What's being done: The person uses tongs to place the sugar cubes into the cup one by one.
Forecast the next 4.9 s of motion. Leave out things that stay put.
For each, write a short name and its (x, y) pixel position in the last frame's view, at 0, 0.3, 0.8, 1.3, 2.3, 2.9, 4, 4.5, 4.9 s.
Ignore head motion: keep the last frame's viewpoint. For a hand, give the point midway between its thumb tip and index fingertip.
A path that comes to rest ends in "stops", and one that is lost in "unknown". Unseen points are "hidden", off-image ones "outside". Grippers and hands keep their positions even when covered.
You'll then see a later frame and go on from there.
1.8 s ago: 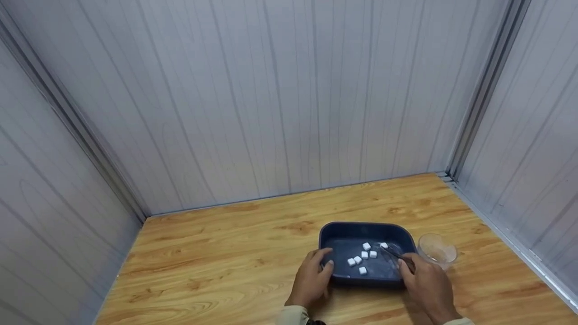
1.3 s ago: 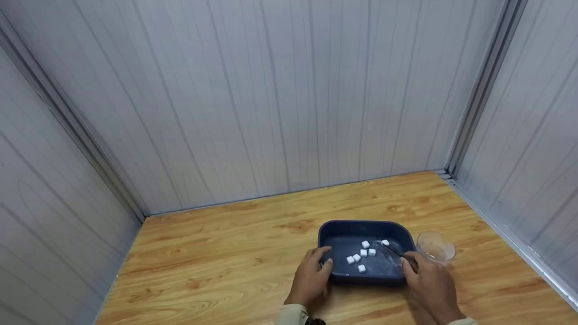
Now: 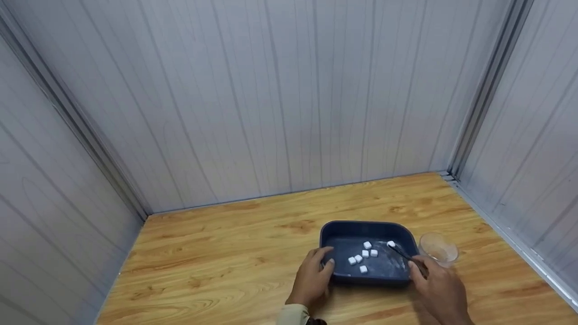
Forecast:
metal tongs: (406, 256) (408, 257) (413, 256) (416, 255) (432, 252) (446, 256) stops
white sugar cube: (391, 244) (392, 244) (395, 243) (399, 241) (411, 234) (426, 237) (433, 260) stops
right hand: (409, 260) (411, 260) (415, 260) (418, 258) (433, 255) (449, 259) (452, 265) stops

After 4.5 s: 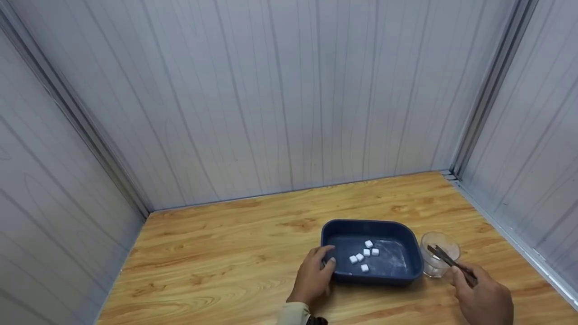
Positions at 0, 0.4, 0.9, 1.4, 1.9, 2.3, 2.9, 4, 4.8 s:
metal tongs: (451, 262) (450, 259) (449, 257) (445, 256) (439, 258) (426, 261) (410, 264) (387, 271) (381, 271)
right hand: (453, 265) (454, 265) (454, 262) (449, 261) (441, 260) (428, 265) (412, 267) (389, 273) (382, 274)

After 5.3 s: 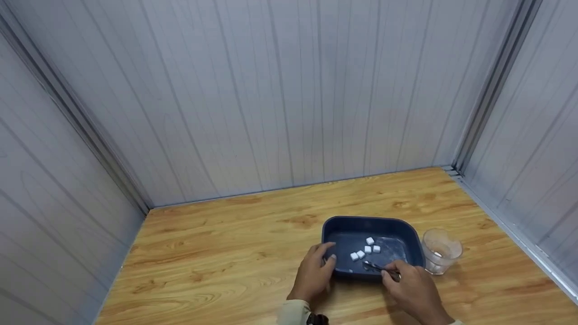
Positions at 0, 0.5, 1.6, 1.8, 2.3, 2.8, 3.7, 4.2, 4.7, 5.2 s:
metal tongs: (381, 268) (387, 268) (394, 265) (395, 263) (400, 262) (407, 263) (422, 257) (439, 254) (447, 252) (452, 254)
white sugar cube: (367, 264) (373, 262) (378, 259) (379, 255) (384, 253) (391, 252) (403, 244) (417, 238) (426, 237) (433, 239)
right hand: (381, 271) (387, 269) (394, 266) (395, 265) (401, 264) (409, 264) (423, 259) (440, 255) (450, 256) (456, 257)

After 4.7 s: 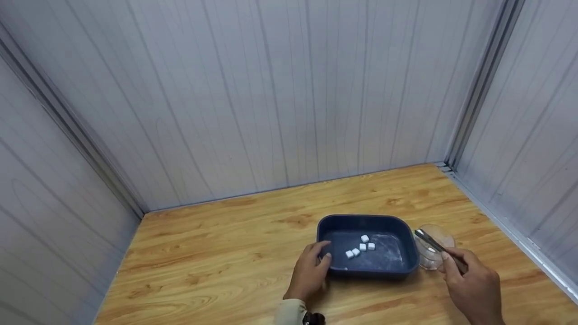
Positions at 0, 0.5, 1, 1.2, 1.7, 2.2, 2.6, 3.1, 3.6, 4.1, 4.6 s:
metal tongs: (439, 247) (444, 249) (445, 252) (443, 252) (441, 252) (441, 252) (443, 252) (446, 250) (442, 247) (435, 249) (423, 253)
right hand: (442, 251) (448, 251) (447, 253) (446, 253) (443, 252) (443, 253) (446, 253) (449, 252) (449, 250) (438, 252) (424, 254)

